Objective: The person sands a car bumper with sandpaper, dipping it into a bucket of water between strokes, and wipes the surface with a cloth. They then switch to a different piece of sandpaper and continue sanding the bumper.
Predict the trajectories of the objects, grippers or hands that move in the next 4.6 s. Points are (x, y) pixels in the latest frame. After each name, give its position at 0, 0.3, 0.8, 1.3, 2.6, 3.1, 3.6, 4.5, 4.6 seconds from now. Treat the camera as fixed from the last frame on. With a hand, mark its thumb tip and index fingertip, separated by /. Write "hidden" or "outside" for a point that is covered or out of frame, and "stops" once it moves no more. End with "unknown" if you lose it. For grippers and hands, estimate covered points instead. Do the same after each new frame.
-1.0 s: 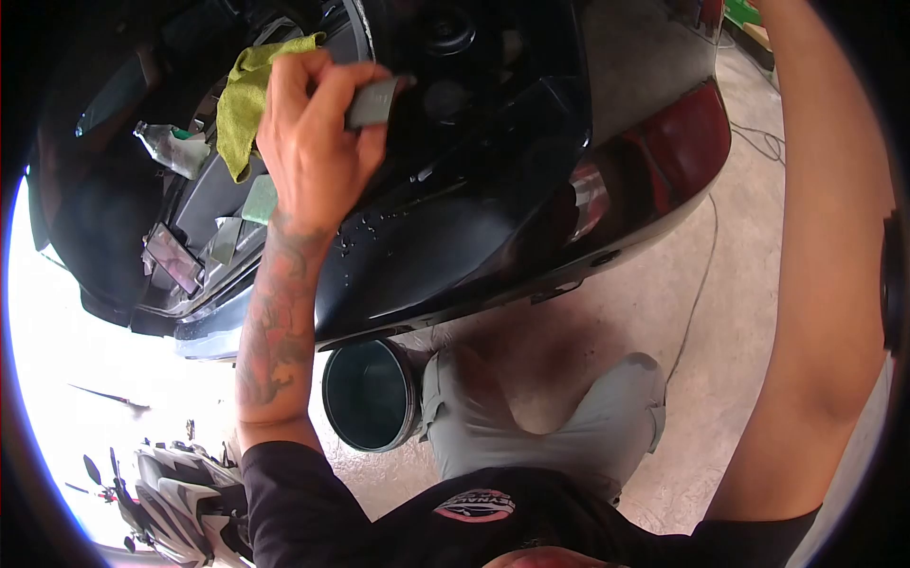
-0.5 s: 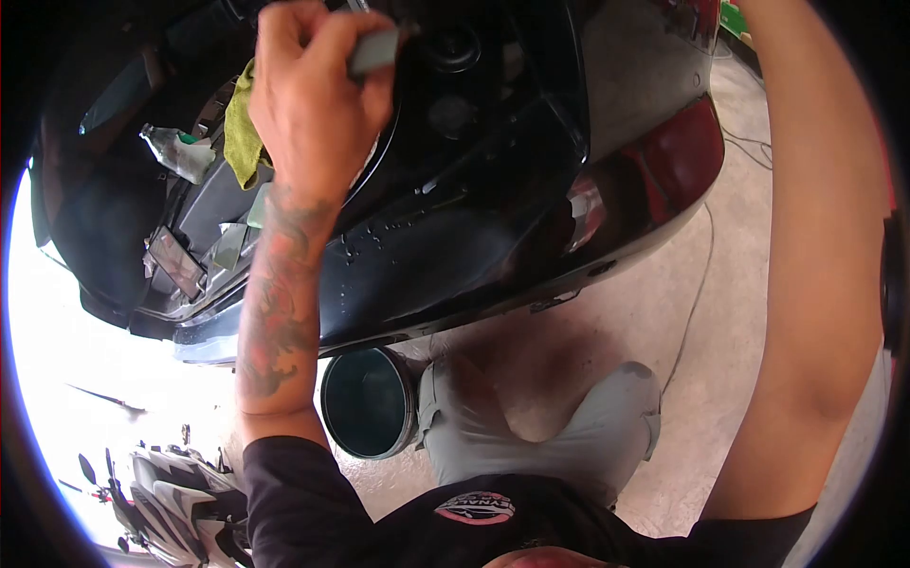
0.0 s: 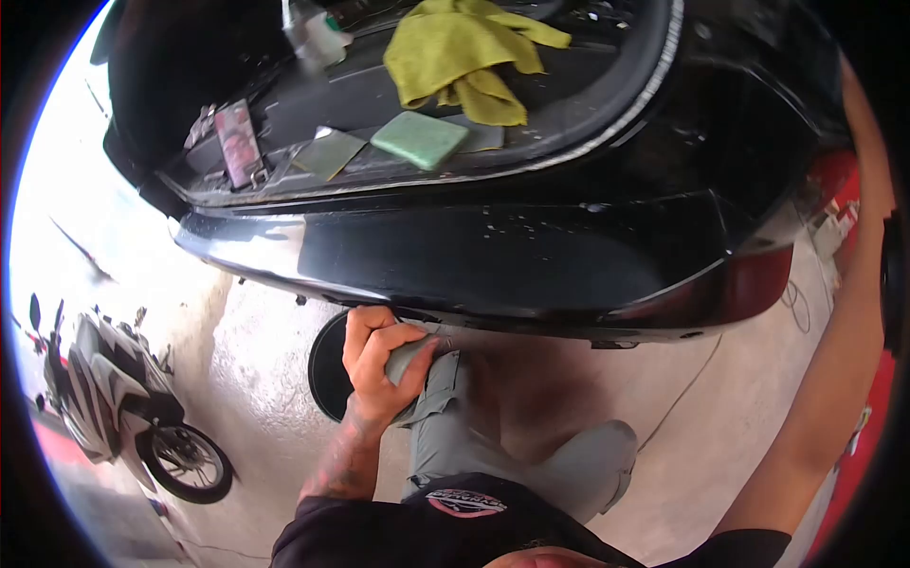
small folded grey sandpaper: (408, 359) (365, 374) (376, 391) (358, 389) hidden hidden hidden hidden hidden
left hand: (429, 336)/(416, 332) (374, 373)/(369, 363) (377, 397)/(377, 385) (386, 381)/(389, 380) (360, 386)/(360, 376) (362, 389)/(361, 374) (362, 398)/(364, 387) (397, 392)/(399, 390) (398, 402)/(400, 397)

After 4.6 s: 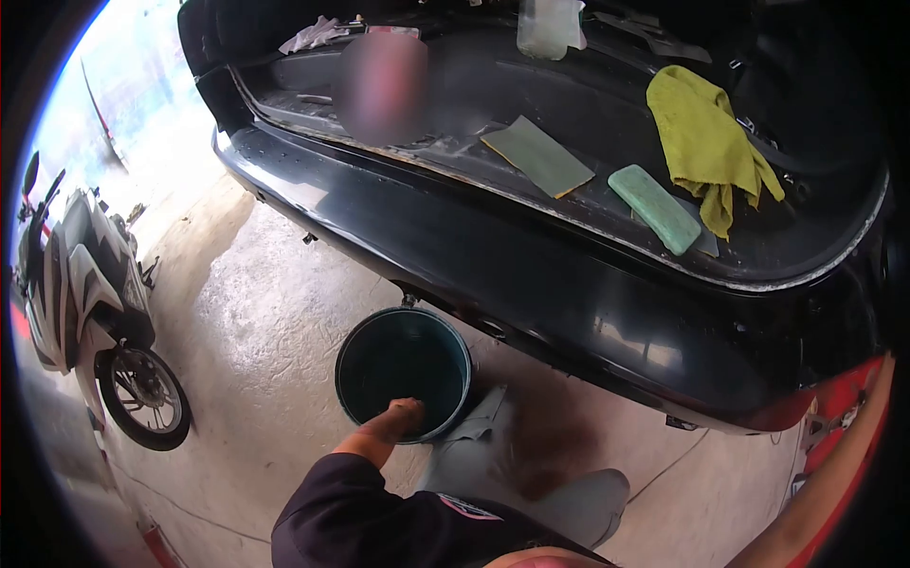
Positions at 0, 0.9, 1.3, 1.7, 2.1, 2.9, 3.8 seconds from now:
small folded grey sandpaper: hidden (383, 365) (369, 349) (343, 351) (391, 378) hidden (602, 461)
left hand: (418, 415)/(418, 409) (379, 371)/(384, 352) (367, 359)/(366, 335) (341, 352)/(349, 343) (390, 377)/(387, 363) (415, 354)/(413, 347) (598, 472)/(610, 453)

